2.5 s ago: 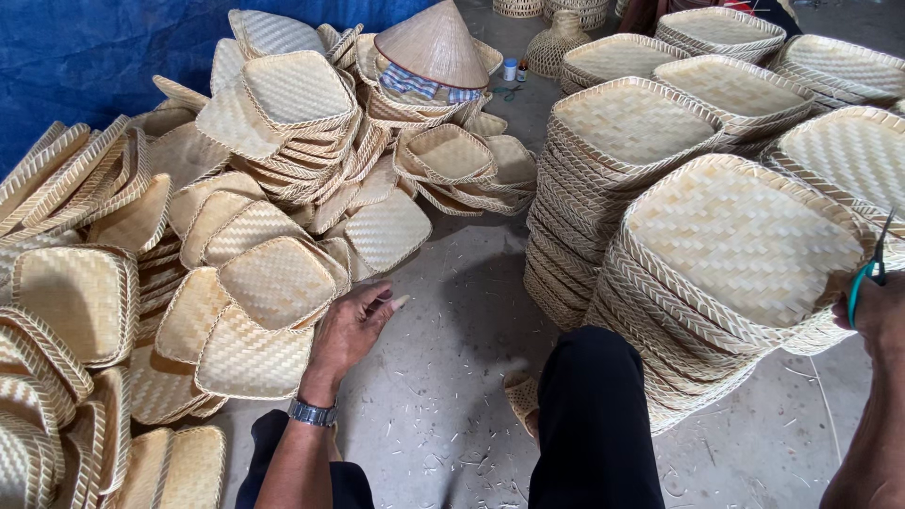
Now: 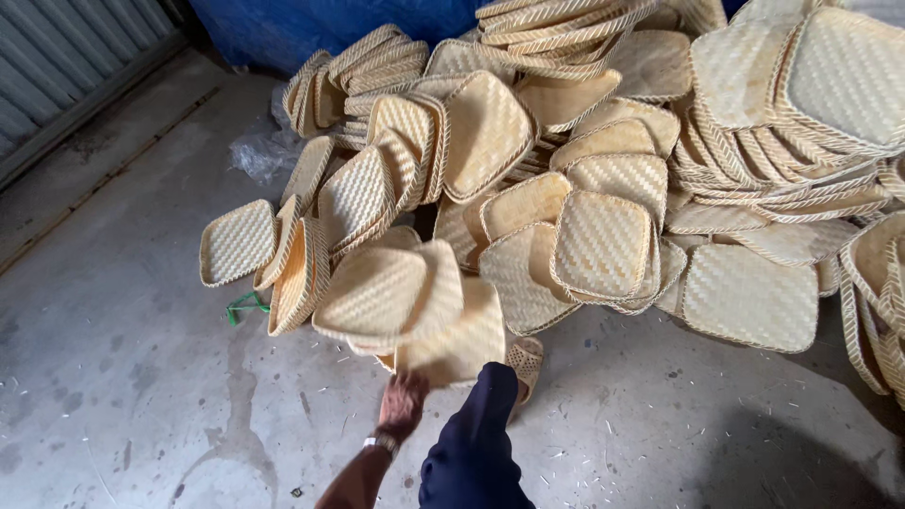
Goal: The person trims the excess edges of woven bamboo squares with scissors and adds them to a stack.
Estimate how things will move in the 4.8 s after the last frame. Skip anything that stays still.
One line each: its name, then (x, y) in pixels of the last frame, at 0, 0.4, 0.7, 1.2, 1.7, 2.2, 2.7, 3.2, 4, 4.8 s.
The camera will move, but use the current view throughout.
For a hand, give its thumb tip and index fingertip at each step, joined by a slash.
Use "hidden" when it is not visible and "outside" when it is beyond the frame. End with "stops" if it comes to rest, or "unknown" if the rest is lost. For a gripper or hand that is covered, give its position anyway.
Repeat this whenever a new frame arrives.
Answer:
teal-handled scissors: hidden outside outside outside outside (788, 496) outside outside outside outside
square woven bamboo tray: (455, 336) (540, 257) outside outside outside outside outside outside outside outside
left hand: (426, 381)/(427, 371) (481, 317)/(489, 304) (644, 433)/(688, 415) (756, 388)/(745, 318) (719, 350)/(731, 338) (736, 382)/(742, 357) (726, 370)/(730, 348) (657, 305)/(668, 287) (726, 368)/(743, 348) (625, 292)/(657, 278)

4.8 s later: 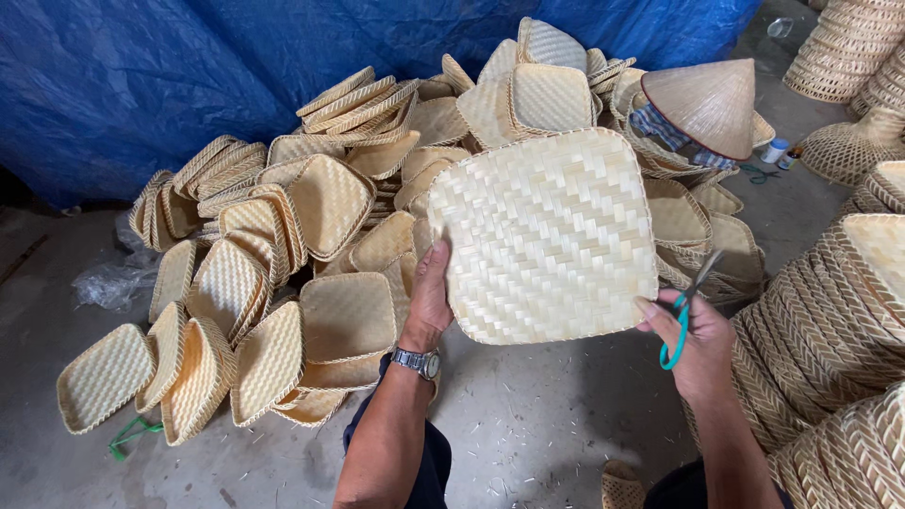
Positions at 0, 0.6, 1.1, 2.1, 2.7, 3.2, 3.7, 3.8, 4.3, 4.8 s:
teal-handled scissors: (684, 308) (690, 312) (583, 327) (631, 324) (720, 302) (724, 302) (754, 285) (751, 273) outside outside
square woven bamboo tray: (544, 238) (552, 241) (569, 259) (554, 255) (610, 244) (608, 236) (619, 239) (624, 245) (753, 271) outside
left hand: (441, 242)/(462, 230) (453, 246)/(469, 232) (495, 266)/(507, 248) (480, 263)/(491, 253) (574, 341)/(560, 276) (484, 263)/(504, 254) (493, 264)/(515, 258) (497, 266)/(519, 259) (507, 271)/(529, 267) (516, 274)/(529, 269)
right hand: (648, 307)/(651, 294) (659, 302)/(668, 293) (583, 327)/(595, 325) (606, 316)/(605, 314) (683, 295)/(679, 277) (699, 284)/(696, 283) (728, 274)/(756, 288) (732, 271)/(761, 288) outside outside

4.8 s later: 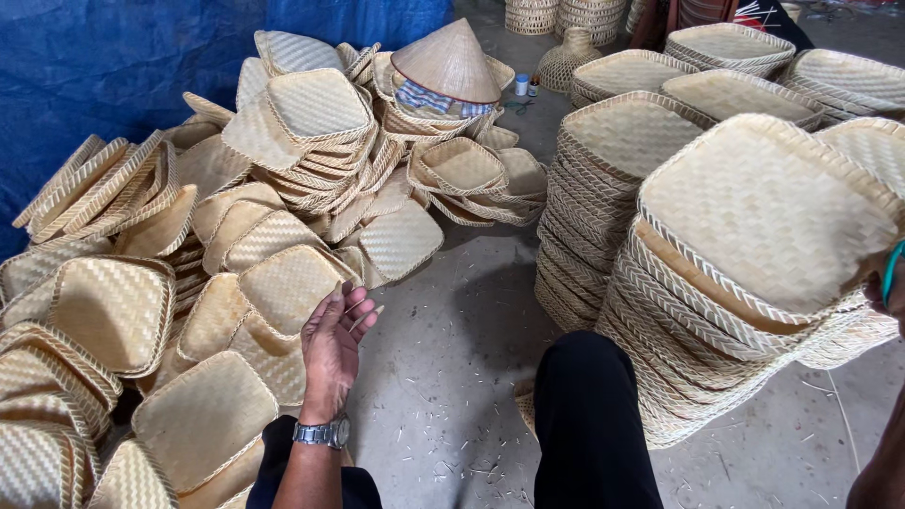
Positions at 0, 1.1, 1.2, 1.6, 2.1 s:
teal-handled scissors: (892, 269) (873, 271) (886, 273) (720, 290) (503, 318)
square woven bamboo tray: (764, 215) (748, 244) (753, 246) (756, 243) hidden
left hand: (337, 297)/(349, 285) (344, 296)/(356, 287) (345, 296)/(356, 287) (313, 297)/(324, 284) (164, 452)/(172, 432)
right hand: (810, 294)/(849, 278) (847, 278)/(852, 306) (855, 276)/(874, 306) (710, 294)/(716, 291) (496, 328)/(519, 317)

